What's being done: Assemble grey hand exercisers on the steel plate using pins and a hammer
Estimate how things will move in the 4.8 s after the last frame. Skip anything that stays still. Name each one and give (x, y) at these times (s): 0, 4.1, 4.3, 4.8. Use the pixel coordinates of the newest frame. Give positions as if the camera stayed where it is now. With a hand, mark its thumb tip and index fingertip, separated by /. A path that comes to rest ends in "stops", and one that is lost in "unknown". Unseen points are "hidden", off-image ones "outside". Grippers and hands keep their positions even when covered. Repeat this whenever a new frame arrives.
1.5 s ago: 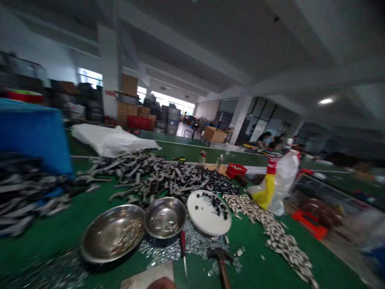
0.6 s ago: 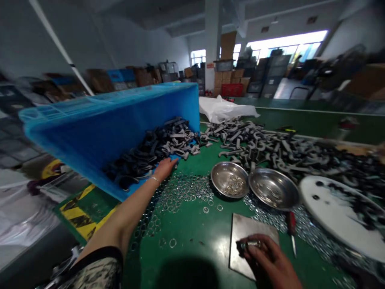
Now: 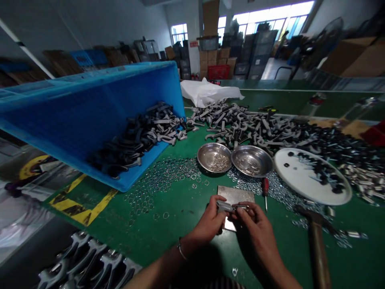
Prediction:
grey exerciser main handle: (224, 207) (222, 217) (222, 213) (219, 219)
metal spring with black knob: (241, 208) (231, 221) (227, 215) (223, 219)
left hand: (225, 213)/(224, 201) (239, 215)/(235, 216) (228, 210)/(227, 214) (224, 213)/(222, 216)
right hand: (240, 208)/(240, 205) (251, 216)/(242, 239) (236, 230)/(237, 225) (230, 233)/(234, 233)

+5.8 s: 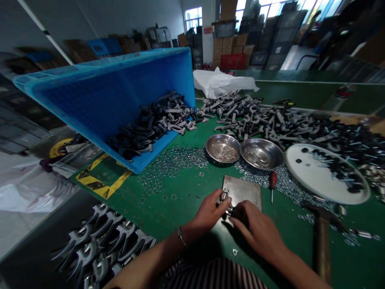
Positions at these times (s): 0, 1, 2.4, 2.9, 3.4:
grey exerciser main handle: (225, 206) (230, 204) (234, 191) stops
metal spring with black knob: (228, 206) (233, 204) (246, 190) stops
claw hammer with wooden handle: (322, 237) (322, 237) (322, 237) (322, 237) (279, 202)
left hand: (229, 200)/(226, 205) (231, 197)/(233, 199) (271, 158)/(269, 157) unknown
right hand: (231, 218)/(233, 217) (239, 212)/(241, 219) unknown

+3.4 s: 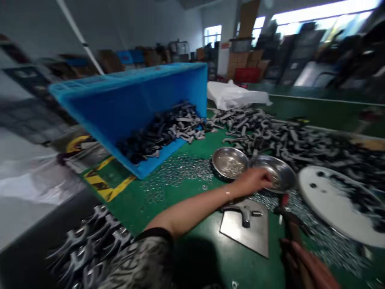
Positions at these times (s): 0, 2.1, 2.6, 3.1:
grey exerciser main handle: (241, 212) hidden hidden (246, 265)
metal spring with black knob: (255, 214) hidden hidden (255, 237)
claw hammer with wooden handle: (295, 237) hidden (292, 226) (304, 253)
left hand: (276, 187)/(275, 186) (263, 146)/(253, 146) unknown

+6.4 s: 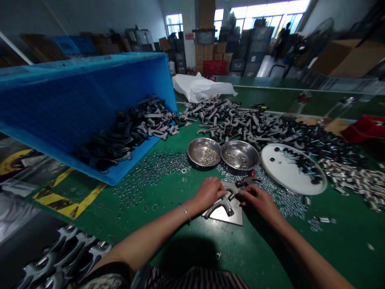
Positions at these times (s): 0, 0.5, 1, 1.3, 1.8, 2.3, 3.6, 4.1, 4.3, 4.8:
grey exerciser main handle: (220, 205) (226, 206) (225, 203) (225, 205) (224, 199) (219, 209) (214, 200) stops
grey hooked exerciser handle: (230, 189) (231, 187) (225, 189) (226, 190) (228, 191) (232, 204) (224, 212) (222, 202) stops
metal spring with black knob: (232, 197) (231, 197) (231, 196) (231, 199) (234, 195) (217, 190) hidden (215, 187) stops
claw hammer with wooden handle: (248, 182) (248, 182) (265, 198) (256, 206) (271, 209) hidden (266, 205) stops
red-handled screwdriver: (253, 173) (253, 173) (253, 173) (253, 173) (253, 173) (252, 176) (227, 179) (247, 179) stops
left hand: (227, 192)/(222, 191) (228, 195)/(225, 195) (223, 206)/(227, 194) (223, 207)/(227, 191) (224, 199)/(222, 180) (222, 208)/(218, 192) (220, 205)/(216, 193) (210, 181)/(209, 174) (205, 156)/(203, 156) (204, 154)/(206, 155)
right hand: (240, 190)/(242, 194) (234, 192)/(236, 195) (262, 204)/(263, 205) (255, 210)/(258, 218) (273, 209)/(270, 221) (250, 177)/(255, 179) (224, 178)/(225, 185) (252, 175)/(257, 175) (223, 162)/(224, 164) (205, 155)/(207, 152)

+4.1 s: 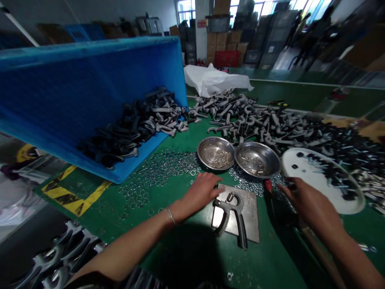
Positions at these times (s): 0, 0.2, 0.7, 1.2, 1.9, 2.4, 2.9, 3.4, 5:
grey hooked exerciser handle: (241, 222) (241, 222) (241, 222) (241, 222) (242, 230) (240, 231) (240, 227) stops
claw hammer with wooden handle: (308, 237) (308, 237) (308, 237) (308, 237) (308, 237) (308, 237) (308, 237) (320, 247) (302, 247)
left hand: (224, 189)/(222, 180) (218, 158)/(216, 158) (216, 156)/(218, 157) (224, 163)/(224, 163) (235, 190)/(233, 192) (233, 197)/(232, 197) (224, 207)/(230, 199) (227, 223)/(234, 213) unknown
right hand: (274, 185)/(279, 185) (240, 168)/(239, 168) (218, 156)/(220, 153) (244, 206)/(244, 209) (234, 209)/(234, 208) (248, 225)/(233, 211) (297, 245)/(282, 223) (315, 259)/(314, 251) (265, 188)/(272, 194)

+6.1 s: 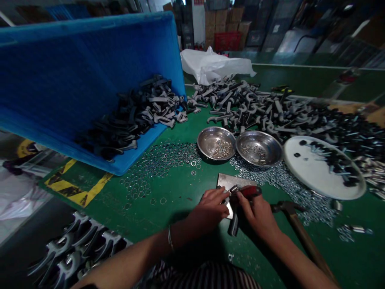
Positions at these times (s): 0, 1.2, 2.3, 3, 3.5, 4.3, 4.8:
grey exerciser main handle: (226, 201) (225, 203) (228, 201) (223, 212) (224, 212) (224, 210) (226, 206)
grey hooked exerciser handle: (235, 218) (238, 219) (242, 213) (242, 218) (243, 218) (244, 212) (243, 209)
metal spring with black knob: (233, 189) (233, 190) (232, 189) (229, 192) (229, 191) (226, 188) (225, 186)
claw hammer with wooden handle: (301, 230) (301, 230) hidden (307, 225) (303, 226) (299, 228) (290, 226)
red-handled screwdriver: (247, 193) (252, 192) (270, 176) (286, 183) stops
left hand: (227, 211)/(226, 213) (230, 217)/(233, 217) (230, 214)/(231, 213) (234, 197)/(233, 200) (233, 200)/(235, 200) (224, 208)/(235, 199) (222, 203)/(230, 196)
right hand: (239, 194)/(240, 193) (242, 194)/(247, 193) (260, 182)/(259, 181) (305, 223)/(294, 216) unknown

